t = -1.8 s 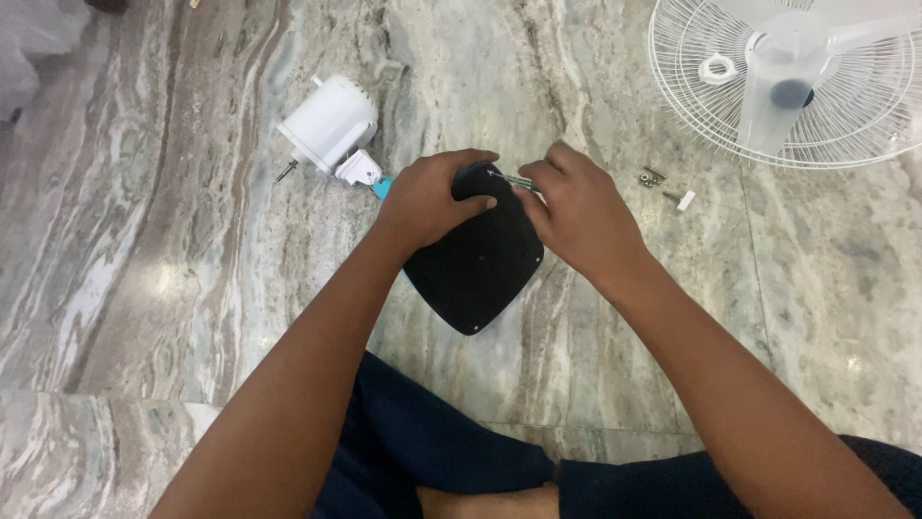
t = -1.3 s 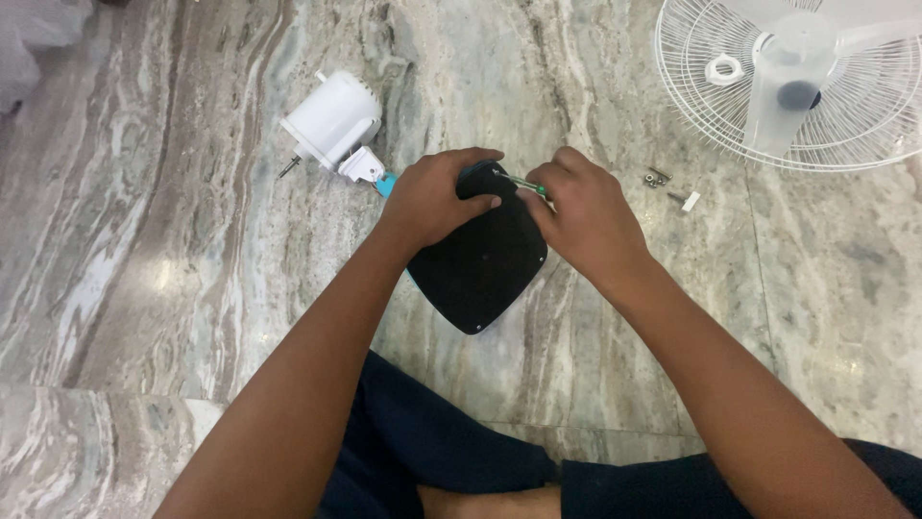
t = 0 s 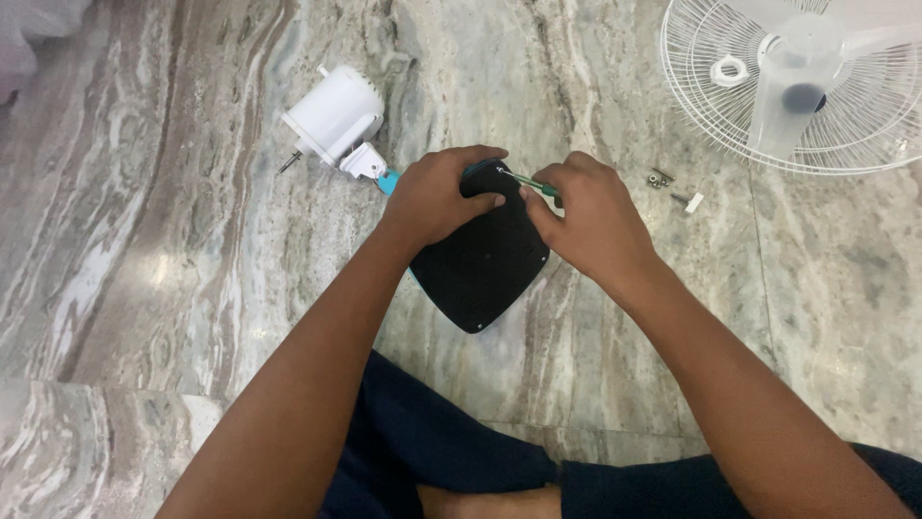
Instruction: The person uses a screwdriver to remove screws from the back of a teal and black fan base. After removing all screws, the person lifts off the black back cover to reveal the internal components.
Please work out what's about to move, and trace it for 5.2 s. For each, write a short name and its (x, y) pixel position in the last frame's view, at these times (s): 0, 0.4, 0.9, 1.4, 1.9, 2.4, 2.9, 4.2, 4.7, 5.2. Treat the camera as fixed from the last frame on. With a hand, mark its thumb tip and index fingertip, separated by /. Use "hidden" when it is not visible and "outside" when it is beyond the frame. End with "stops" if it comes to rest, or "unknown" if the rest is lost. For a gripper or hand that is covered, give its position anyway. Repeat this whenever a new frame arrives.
right hand: (531, 193)/(538, 190) (538, 195)/(533, 183) (541, 201)/(532, 184) (530, 197)/(540, 194) (543, 195)/(540, 184) (535, 187)/(540, 190) (545, 196)/(542, 183) (515, 189)/(524, 168) (510, 180)/(516, 176) (524, 178)/(530, 172)

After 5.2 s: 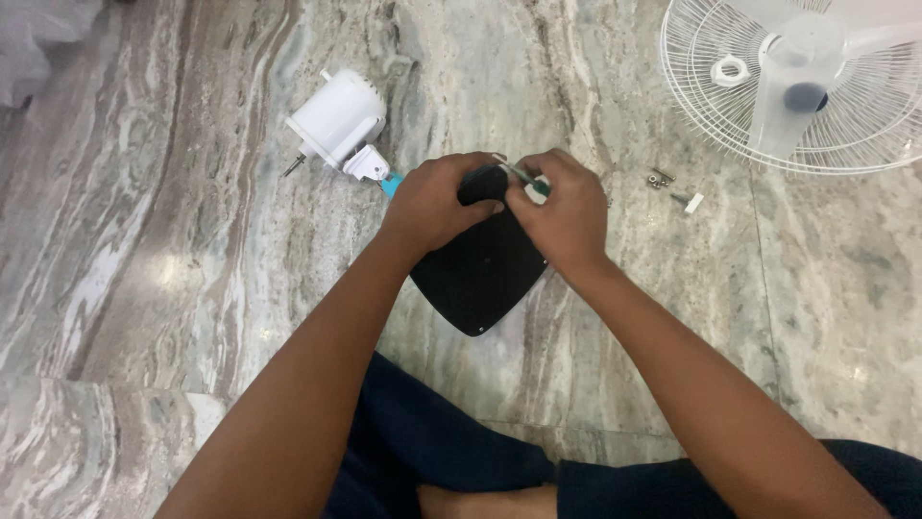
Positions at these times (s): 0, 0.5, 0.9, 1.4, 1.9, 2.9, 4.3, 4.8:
teal and black fan base: (478, 251) (480, 252) (480, 253) (482, 253) (467, 208) (457, 140) (464, 142) (474, 148)
green-handled screwdriver: (527, 179) (637, 191) (631, 189) (640, 181) (640, 186) (542, 231) (527, 220) (534, 216)
white fan motor housing: (337, 118) (337, 118) (337, 118) (337, 118) (323, 130) (357, 130) (362, 110) (362, 110)
left hand: (495, 212)/(498, 167) (495, 214)/(499, 164) (497, 214)/(499, 163) (499, 215)/(503, 163) (486, 164)/(491, 110) (451, 179)/(450, 178) (450, 164)/(457, 164) (466, 172)/(458, 169)
right hand: (516, 180)/(522, 174) (625, 207)/(627, 199) (621, 208)/(619, 203) (624, 195)/(626, 185) (618, 193)/(630, 165) (549, 236)/(549, 235) (543, 223)/(537, 219) (550, 215)/(543, 215)

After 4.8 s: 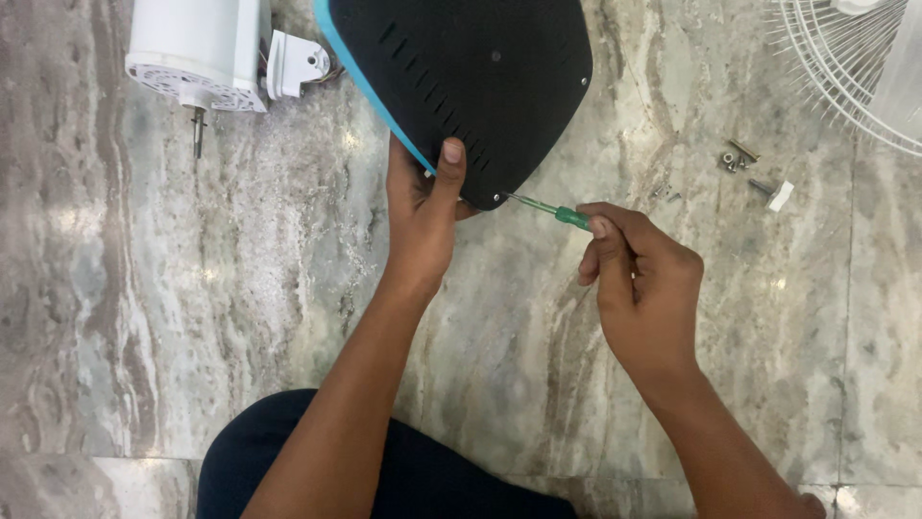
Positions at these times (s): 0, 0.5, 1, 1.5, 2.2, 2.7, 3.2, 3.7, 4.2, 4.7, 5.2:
teal and black fan base: (458, 79) (458, 84) (467, 89) (467, 73) (480, 64) (486, 72) (486, 71) (487, 78) (488, 96) stops
green-handled screwdriver: (565, 215) (559, 221) (550, 228) (555, 222) (552, 231) (549, 236) (556, 236) (546, 241) (550, 244) (553, 244) (547, 251)
small silver screw: (497, 198) (495, 198) (491, 206) (489, 205) (493, 209) (492, 215) (492, 215) (493, 218) stops
left hand: (452, 143)/(423, 106) (451, 143)/(425, 109) (460, 145)/(429, 106) (470, 147)/(439, 104) (487, 146)/(454, 110) (492, 145)/(470, 144) (493, 144)/(471, 144) (491, 147)/(470, 141) (491, 150)/(470, 134) (488, 151)/(466, 130) (490, 151)/(466, 127)
right hand: (595, 220)/(578, 211) (587, 227)/(571, 217) (574, 243)/(562, 222) (584, 244)/(557, 223) (566, 243)/(554, 223) (558, 253)/(545, 228) (559, 254)/(538, 231) (546, 252)/(538, 236) (559, 256)/(544, 230) (563, 261)/(535, 236) (546, 255)/(540, 242)

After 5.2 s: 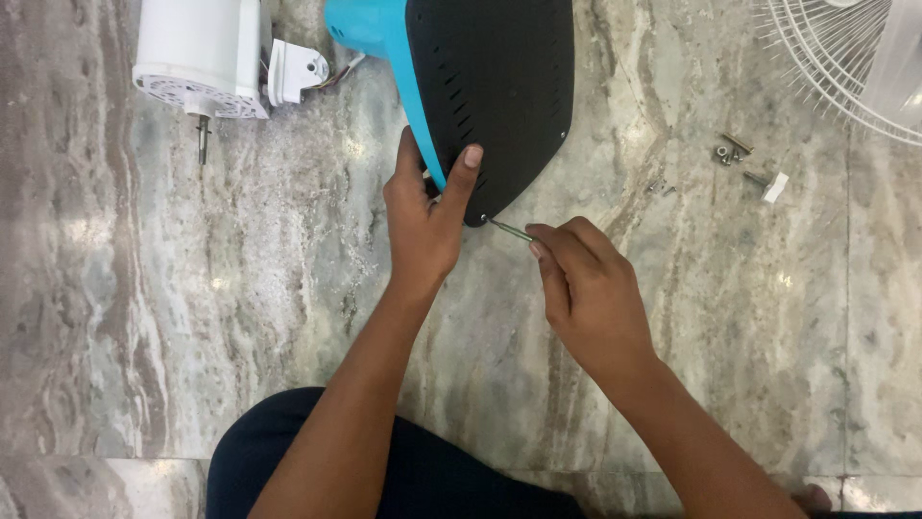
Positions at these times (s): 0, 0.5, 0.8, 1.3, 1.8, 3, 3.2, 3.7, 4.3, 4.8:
right hand: (536, 248)/(530, 235) (531, 247)/(527, 241) (522, 255)/(518, 234) (518, 245)/(521, 246) (521, 251)/(519, 247) (533, 256)/(517, 232) (533, 259)/(511, 234) (531, 255)/(522, 240) (519, 254)/(525, 235) (534, 253)/(521, 231)

